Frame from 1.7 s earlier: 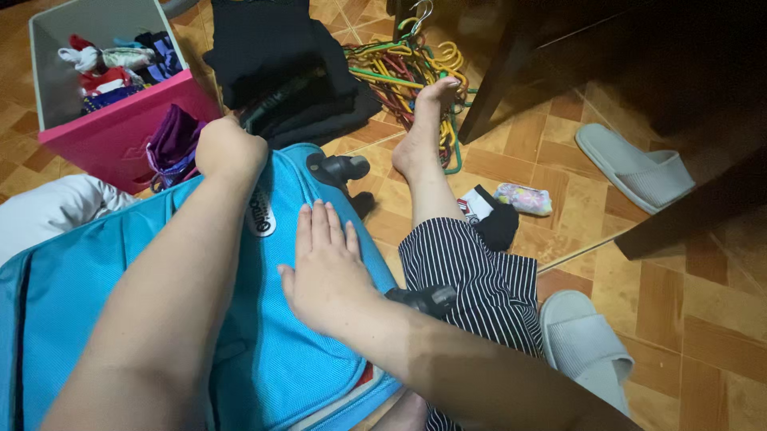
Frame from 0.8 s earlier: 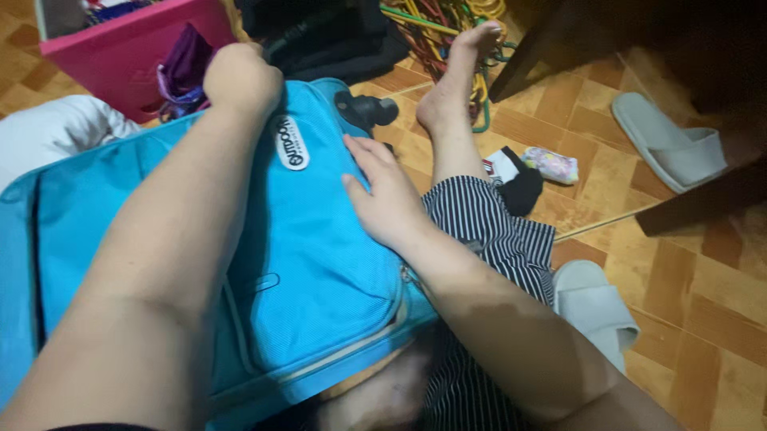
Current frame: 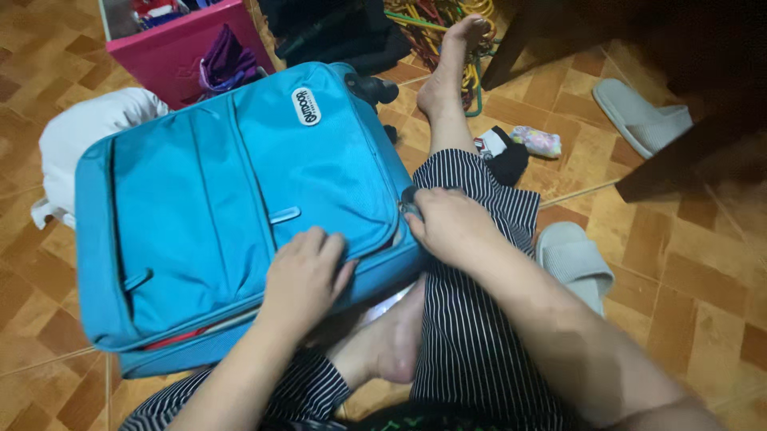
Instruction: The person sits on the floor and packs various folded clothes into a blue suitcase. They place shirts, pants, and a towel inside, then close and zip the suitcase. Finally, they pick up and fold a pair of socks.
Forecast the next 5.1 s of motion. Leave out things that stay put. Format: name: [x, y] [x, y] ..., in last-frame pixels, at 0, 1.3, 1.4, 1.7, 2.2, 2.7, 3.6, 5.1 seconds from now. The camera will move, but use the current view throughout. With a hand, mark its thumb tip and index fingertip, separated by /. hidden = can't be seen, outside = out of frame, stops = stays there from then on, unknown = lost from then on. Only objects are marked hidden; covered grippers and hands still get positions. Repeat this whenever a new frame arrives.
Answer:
blue suitcase: [246, 215] [247, 228] [239, 226] [239, 233] [225, 226] [224, 223] [228, 220] [244, 209]
left hand: [355, 264]/[338, 246] [342, 302]/[331, 291] [353, 306]/[345, 304] [342, 285]/[349, 307] [357, 281]/[346, 296] [335, 293]/[323, 305] [187, 361]/[177, 378] [310, 61]/[291, 58]
right hand: [407, 217]/[420, 209] [375, 293]/[387, 290] [388, 290]/[403, 289] [353, 302]/[364, 301] [351, 227]/[340, 192] [373, 225]/[352, 191] [375, 226]/[351, 191] [377, 211]/[354, 174]

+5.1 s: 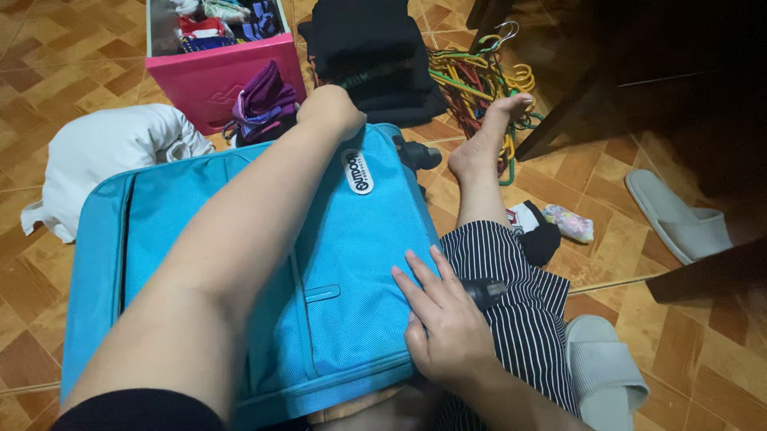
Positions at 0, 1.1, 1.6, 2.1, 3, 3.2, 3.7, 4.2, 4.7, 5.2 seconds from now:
blue suitcase: [258, 275] [256, 275] [257, 272] [256, 269] [257, 280] [256, 285] [255, 295] [254, 300] [253, 288] [229, 291]
left hand: [359, 119]/[339, 111] [337, 110]/[337, 105] [364, 97]/[362, 98] [338, 107]/[331, 103] [295, 159]/[276, 130] [178, 342]/[152, 350] outside outside outside [63, 408]/[88, 383]
right hand: [416, 317]/[398, 269] [419, 319]/[398, 268] [418, 324]/[401, 268] [420, 322]/[402, 270] [414, 319]/[400, 273] [411, 322]/[398, 278] [411, 329]/[396, 286] [413, 334]/[396, 289] outside/[201, 402] [95, 385]/[108, 369]

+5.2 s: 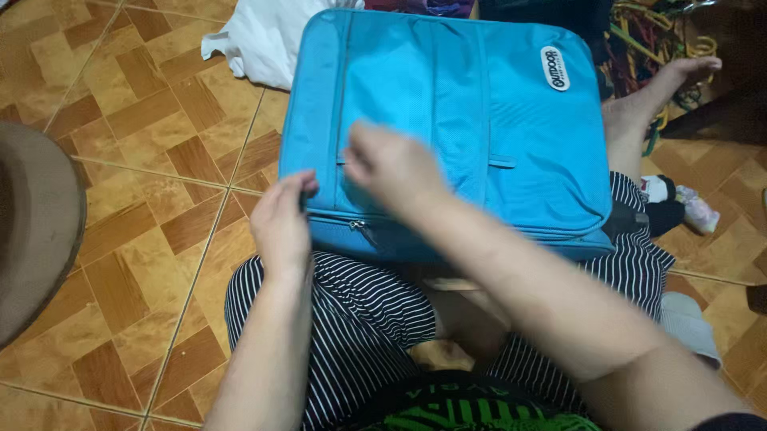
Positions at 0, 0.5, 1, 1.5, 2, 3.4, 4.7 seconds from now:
blue suitcase: [443, 134] [447, 125] [441, 131] [436, 118] [437, 119] [420, 123] [415, 127]
left hand: [294, 182]/[306, 175] [290, 162]/[294, 159] [262, 147]/[280, 162] [236, 172]/[259, 170] [280, 154]/[274, 158] [295, 160]/[281, 163] [295, 160]/[282, 168]
right hand: [346, 163]/[357, 155] [370, 244]/[359, 236] [289, 205]/[283, 203] [257, 176]/[254, 172] [259, 144]/[262, 133] outside [463, 2]/[472, 0]

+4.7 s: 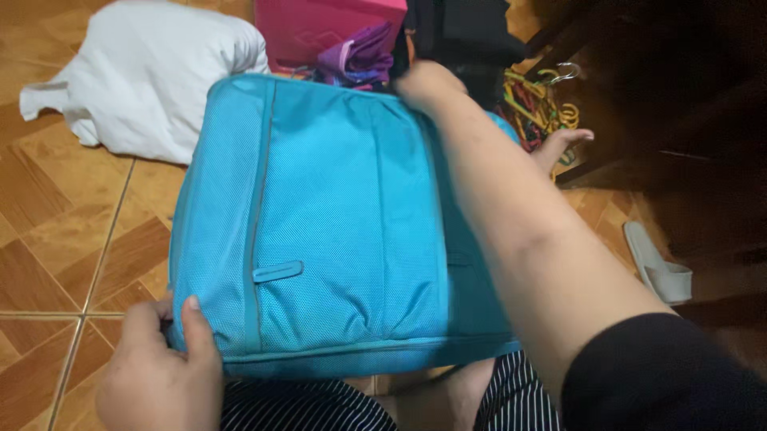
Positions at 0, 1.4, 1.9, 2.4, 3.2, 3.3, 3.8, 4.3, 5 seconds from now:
blue suitcase: [354, 227] [333, 207] [314, 188] [234, 160] [303, 111] [322, 116] [356, 133] [280, 80] outside
left hand: [192, 300]/[171, 310] [164, 273]/[195, 301] [51, 279]/[108, 283] outside unknown
right hand: [399, 83]/[407, 79] [561, 275]/[542, 288] [572, 265]/[538, 272] [506, 292]/[464, 288] [451, 304]/[418, 304] [434, 313]/[413, 308] [439, 298]/[423, 281] [586, 272]/[532, 249] [268, 232]/[249, 204]

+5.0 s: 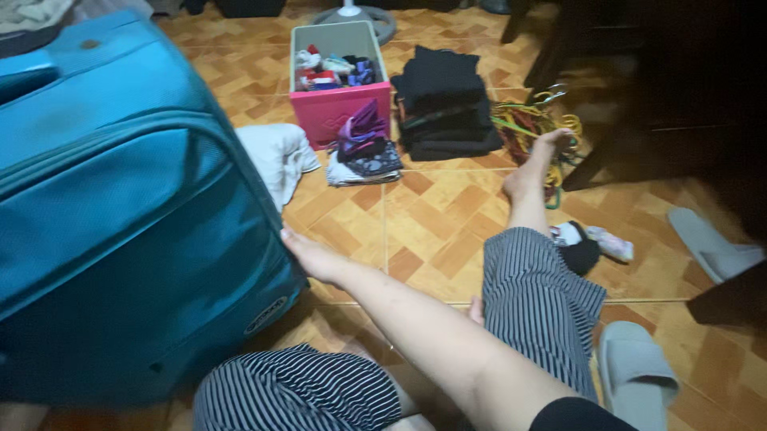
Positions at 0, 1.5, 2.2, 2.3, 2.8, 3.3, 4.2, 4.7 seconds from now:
blue suitcase: [132, 227] [217, 316] stops
black and white printed sock: [567, 233] [567, 233] [567, 233] [567, 233] [567, 233] [582, 241] [434, 247] [431, 266]
left hand: [294, 148]/[293, 147] [285, 366]/[261, 303] [290, 382]/[266, 342] [294, 379]/[270, 337] [248, 303]/[226, 287] [308, 290]/[301, 284] [431, 247]/[429, 250] [428, 269]/[424, 259]
right hand: [283, 231]/[277, 224] [450, 257]/[454, 206] [461, 217]/[452, 170] [488, 236]/[482, 191] [534, 271]/[537, 240] [546, 262]/[556, 239] [442, 255]/[448, 251] [433, 262]/[439, 257]

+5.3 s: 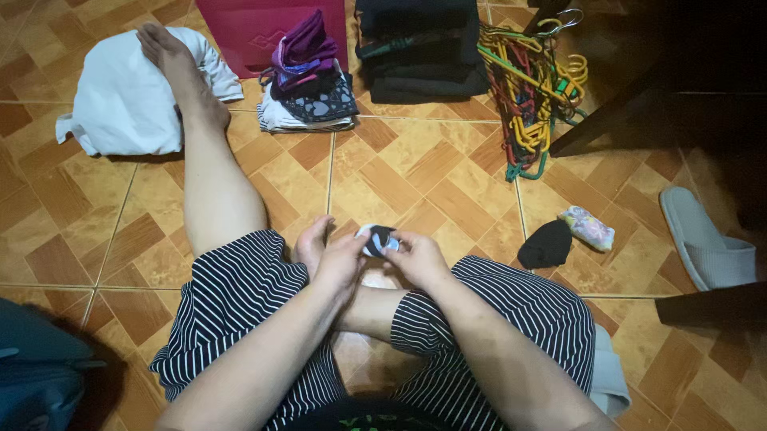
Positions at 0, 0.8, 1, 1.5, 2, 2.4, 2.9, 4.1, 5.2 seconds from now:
black and white printed sock: [379, 241] [383, 245] [386, 242] [396, 219] [372, 229] [377, 246] [376, 239] [396, 238] [411, 240]
small blue striped sock: hidden [384, 263] [391, 258] [393, 226] [403, 223] [459, 197] [455, 189] stops
left hand: [363, 233]/[359, 226] [372, 231]/[377, 232] [367, 228]/[377, 229] [346, 223]/[346, 223] [364, 224]/[366, 225] [352, 226]/[350, 221] [334, 232]/[336, 225] [372, 241]/[368, 231] [389, 233]/[375, 216]
right hand: [383, 253]/[385, 240] [406, 233]/[402, 230] [401, 231]/[392, 228] [446, 207]/[443, 208] [411, 219]/[408, 222] [421, 219]/[444, 203] [413, 234]/[406, 231] [447, 208]/[446, 211] [422, 221]/[414, 216]

